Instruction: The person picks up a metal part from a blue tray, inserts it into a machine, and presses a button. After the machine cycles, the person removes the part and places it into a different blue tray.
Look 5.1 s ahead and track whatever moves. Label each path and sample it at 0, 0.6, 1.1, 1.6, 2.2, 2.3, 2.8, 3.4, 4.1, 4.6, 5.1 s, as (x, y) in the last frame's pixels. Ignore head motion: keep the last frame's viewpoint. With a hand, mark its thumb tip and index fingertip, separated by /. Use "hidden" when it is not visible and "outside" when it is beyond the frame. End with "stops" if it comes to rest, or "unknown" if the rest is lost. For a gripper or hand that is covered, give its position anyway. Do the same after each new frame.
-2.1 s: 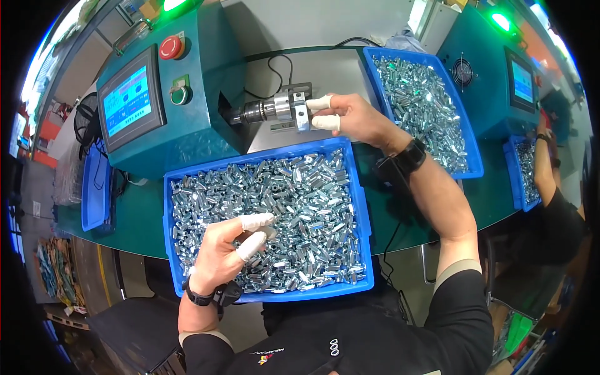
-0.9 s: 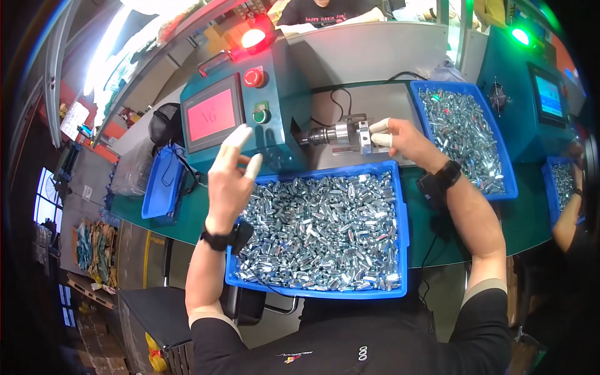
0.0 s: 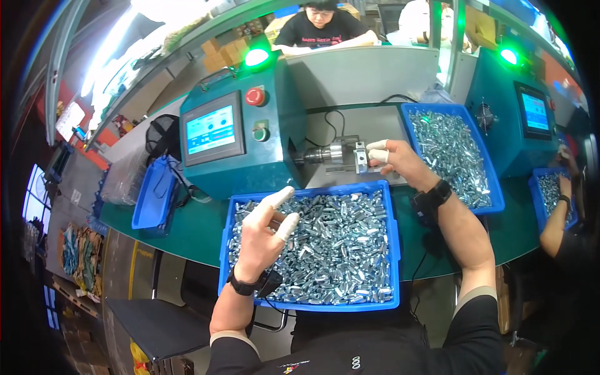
small silver hex part: hidden hidden hidden hidden hidden hidden hidden hidden hidden (374, 190) (368, 146)
left hand: (297, 219)/(290, 191) (293, 230)/(294, 206) (296, 233)/(298, 212) (297, 234)/(301, 215) (297, 237)/(304, 218) (295, 237)/(304, 219) (299, 239)/(308, 221) (306, 236)/(316, 221) (311, 236)/(320, 222) (309, 235)/(318, 220) (312, 242)/(321, 225)
right hand: (374, 154)/(367, 152) (374, 162)/(366, 158) (371, 167)/(359, 158) (365, 168)/(353, 159) (361, 167)/(350, 159) (362, 167)/(351, 158) (364, 165)/(353, 159) (358, 150)/(367, 131) (428, 159)/(428, 144) (380, 190)/(379, 184) (375, 149)/(373, 143)

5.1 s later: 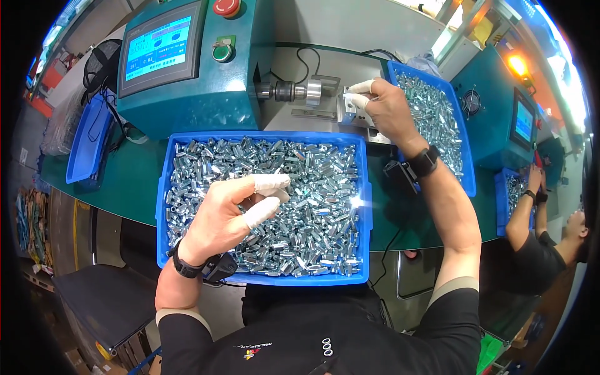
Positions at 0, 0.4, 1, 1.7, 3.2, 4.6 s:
sliding metal fixture block: (345, 107) (345, 107) (342, 105) (325, 102) (340, 106) (346, 107)
small silver hex part: (346, 92) (349, 96) (344, 92) (326, 90) (344, 90) hidden
right hand: (355, 98)/(353, 90) (351, 106)/(350, 95) (350, 116)/(348, 103) (337, 111)/(329, 104) (344, 89)/(349, 78) (357, 141)/(356, 137)

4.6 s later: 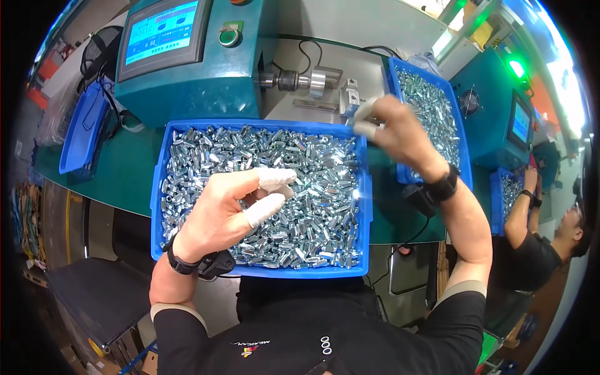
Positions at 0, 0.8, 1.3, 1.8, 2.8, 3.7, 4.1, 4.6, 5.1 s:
sliding metal fixture block: (350, 98) (350, 98) (351, 99) (333, 93) (328, 92) (347, 101) stops
small silver hex part: (352, 122) (351, 85) (353, 85) (334, 81) (328, 80) (346, 80) hidden hidden hidden
small silver hex part: hidden hidden hidden hidden hidden hidden hidden (340, 151) (362, 89)
right hand: (359, 132)/(358, 128) (357, 86)/(355, 80) (360, 98)/(356, 92) (345, 101)/(334, 92) (341, 100)/(329, 93) (339, 82)/(355, 70) (396, 96)/(404, 83) (349, 161)/(343, 153) (363, 97)/(362, 90)

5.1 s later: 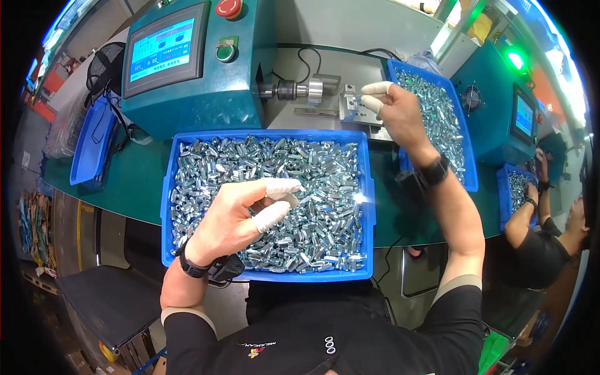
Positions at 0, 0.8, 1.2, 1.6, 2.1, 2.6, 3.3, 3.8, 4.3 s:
sliding metal fixture block: (349, 104) (349, 104) (349, 104) (349, 104) (349, 104) (349, 104) (349, 103) (338, 102) (327, 100)
small silver hex part: (360, 95) (353, 88) (349, 91) (348, 92) (348, 92) (350, 91) (351, 90) (339, 89) (328, 87)
right hand: (361, 103)/(361, 96) (355, 91)/(355, 88) (352, 106)/(358, 92) (353, 104)/(359, 91) (353, 93)/(356, 90) (355, 92)/(356, 88) (352, 114)/(358, 94) (346, 117)/(342, 101) (339, 114)/(330, 100)

